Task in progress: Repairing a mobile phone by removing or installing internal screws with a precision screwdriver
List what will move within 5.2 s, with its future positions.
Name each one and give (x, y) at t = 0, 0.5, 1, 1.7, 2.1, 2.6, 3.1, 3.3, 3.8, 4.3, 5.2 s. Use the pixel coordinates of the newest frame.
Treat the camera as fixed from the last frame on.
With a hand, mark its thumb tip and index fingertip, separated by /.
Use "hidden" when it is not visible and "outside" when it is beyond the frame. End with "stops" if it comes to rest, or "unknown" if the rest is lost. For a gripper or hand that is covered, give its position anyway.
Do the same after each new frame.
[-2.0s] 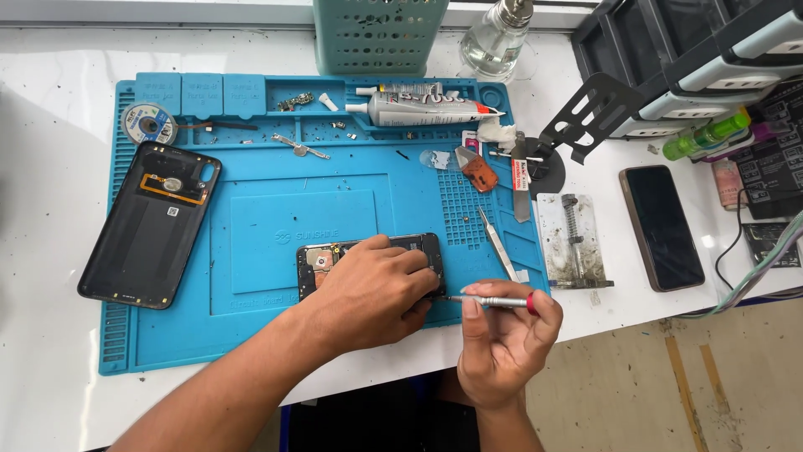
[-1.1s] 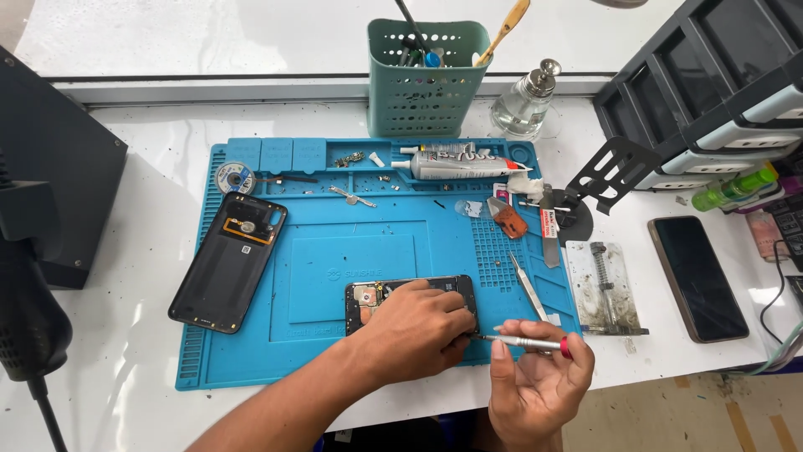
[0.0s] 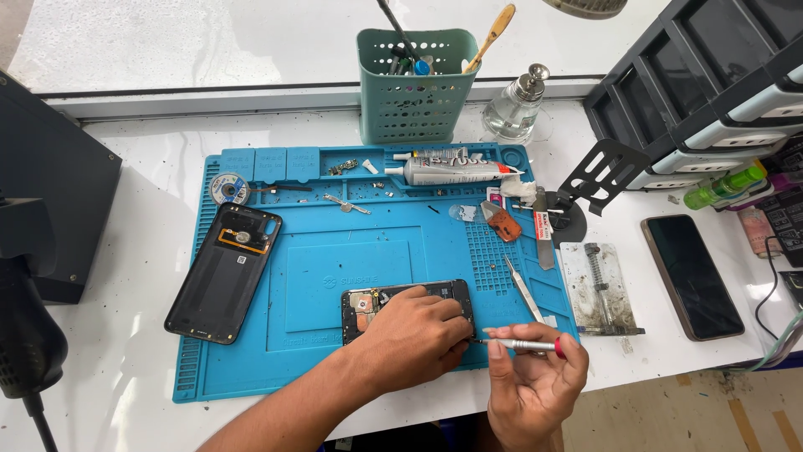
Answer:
right hand: (497, 349)/(565, 335) (497, 347)/(567, 328) (495, 346)/(566, 326) (496, 345)/(568, 322) (496, 344)/(567, 322) (500, 346)/(561, 326) (521, 342)/(587, 331) (522, 342)/(589, 331) (521, 344)/(585, 328) (517, 342)/(575, 324) (518, 344)/(574, 324)

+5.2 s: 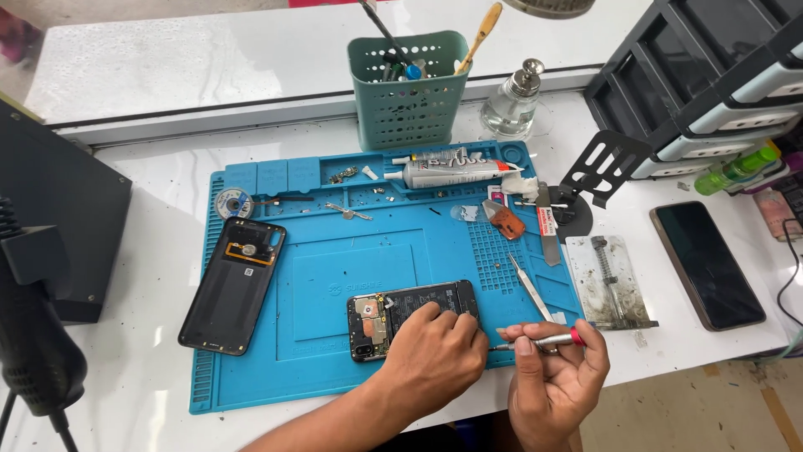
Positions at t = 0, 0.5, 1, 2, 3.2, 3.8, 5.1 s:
silver precision screwdriver with red cap: (541, 343) (541, 342) (542, 342) (529, 342) (498, 328) (520, 337) (529, 342)
left hand: (471, 334)/(462, 355) (468, 322)/(465, 343) (467, 324)/(463, 351) (448, 302)/(442, 292) (467, 318)/(448, 289) (469, 320)/(453, 279) (470, 339)/(471, 334)
right hand: (524, 343)/(579, 321) (526, 342)/(580, 319) (525, 343)/(578, 320) (525, 341)/(576, 339) (499, 340)/(523, 307) (500, 344)/(550, 320) (508, 349)/(572, 333)

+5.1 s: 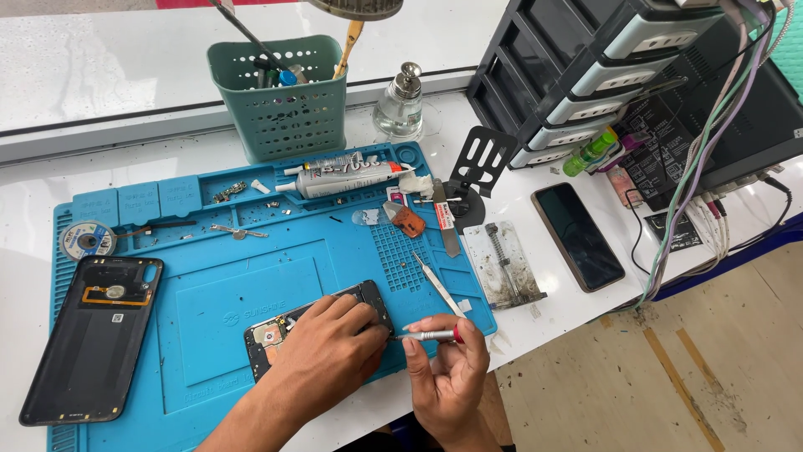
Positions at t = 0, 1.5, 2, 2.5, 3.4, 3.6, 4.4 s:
left hand: (381, 342)/(381, 337) (384, 345)/(369, 338) (380, 331)/(370, 336) (291, 262)/(290, 254) (255, 267)/(267, 252) (259, 270)/(267, 265) (273, 272)/(287, 256)
right hand: (413, 346)/(463, 320) (422, 340)/(479, 316) (425, 339)/(485, 318) (426, 339)/(486, 314) stops

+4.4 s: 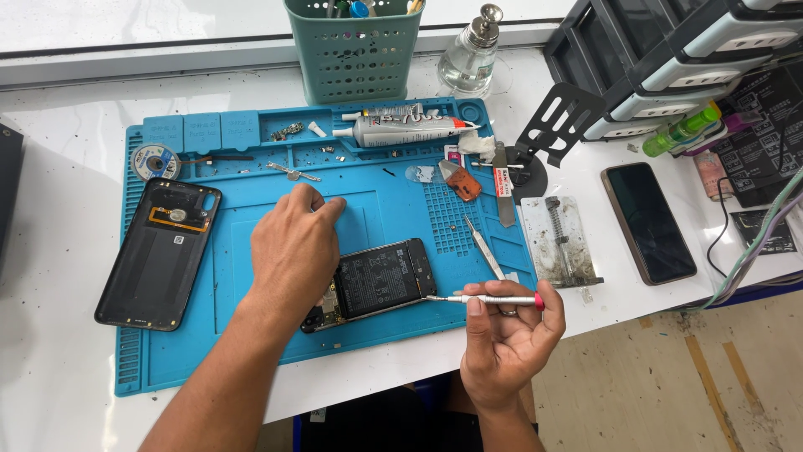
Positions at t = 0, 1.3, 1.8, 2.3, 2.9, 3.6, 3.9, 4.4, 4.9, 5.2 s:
small black plastic speaker cover: (423, 267) (423, 267) (425, 259) (424, 262) (376, 189) (354, 159) stops
left hand: (326, 218)/(340, 203) (432, 302)/(412, 241) (435, 290)/(430, 265) (431, 276)/(430, 268) (385, 222)/(385, 203) (381, 223)/(360, 160) (383, 223)/(360, 161) (388, 226)/(361, 165) (392, 234)/(372, 175) (393, 234)/(376, 180)
right hand: (476, 304)/(543, 284) (490, 296)/(542, 261) (489, 297)/(537, 263) (486, 298)/(535, 263) stops

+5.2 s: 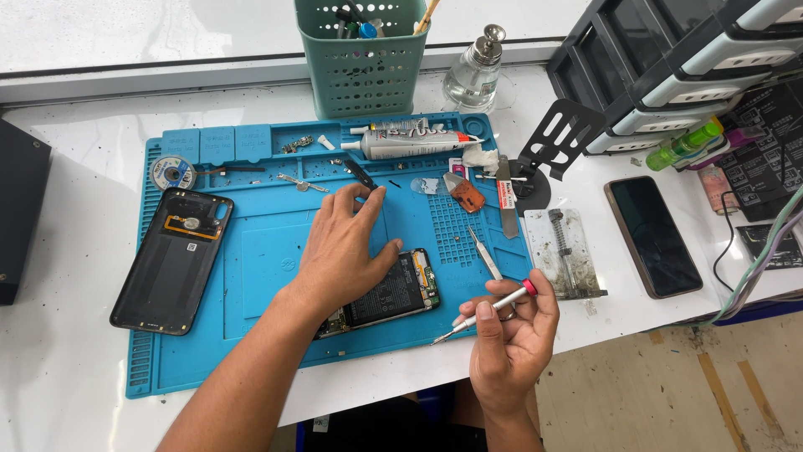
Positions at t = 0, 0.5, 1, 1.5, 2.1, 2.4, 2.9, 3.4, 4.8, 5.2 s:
silver precision screwdriver with red cap: (489, 310) (489, 311) (487, 311) (489, 310) (484, 311) (482, 312) (482, 312) (483, 311) (402, 305) (381, 295)
opened phone with exposed battery: (369, 294) (369, 294) (369, 289) (369, 291) (371, 287) (382, 290) (386, 287) stops
left hand: (399, 243)/(382, 191) (400, 243)/(394, 202) (412, 315)/(421, 296) (411, 310)/(417, 273) (393, 329)/(384, 264) (407, 328)/(395, 262) (413, 327)/(407, 254) (419, 326)/(420, 261) (335, 337)/(345, 265) (332, 336)/(345, 270)
right hand: (489, 307)/(532, 273) (488, 306)/(532, 272) (489, 305)/(532, 272) (489, 305)/(532, 272) (485, 302)/(526, 269) (485, 302)/(528, 267) (486, 302)/(528, 268) (486, 302)/(527, 268) (404, 305)/(446, 272) (381, 295)/(418, 262)

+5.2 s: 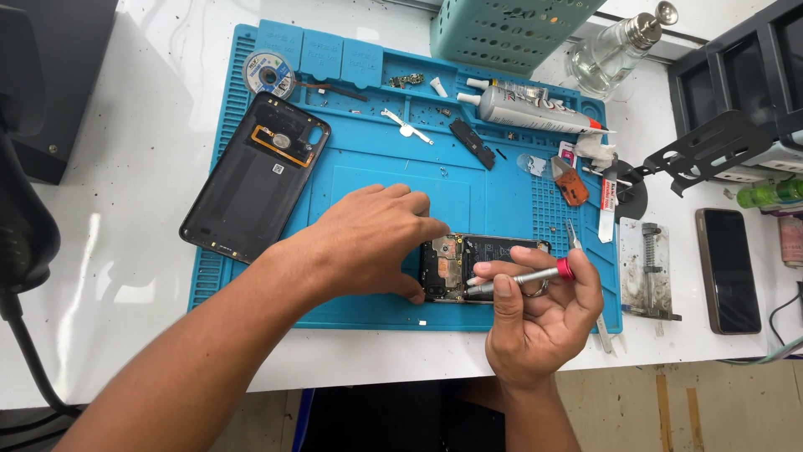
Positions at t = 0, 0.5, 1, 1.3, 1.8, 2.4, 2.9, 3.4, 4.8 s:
silver precision screwdriver with red cap: (514, 280) (515, 286) (499, 297) (498, 294) (496, 298) (495, 298) (506, 290) (512, 295) (513, 298)
left hand: (419, 304)/(442, 237) (416, 297)/(435, 240) (416, 298)/(434, 239) (418, 298)/(438, 237) (419, 298)/(435, 240) (418, 298)/(426, 245) (421, 297)/(411, 247) (422, 298)/(417, 243) (427, 305)/(440, 231)
right hand: (511, 279)/(576, 255) (502, 287)/(563, 267) (485, 300)/(537, 287) (476, 294)/(533, 278) (482, 303)/(525, 282) (487, 304)/(533, 272) (492, 294)/(548, 266) (499, 303)/(561, 284) (496, 307)/(554, 278)

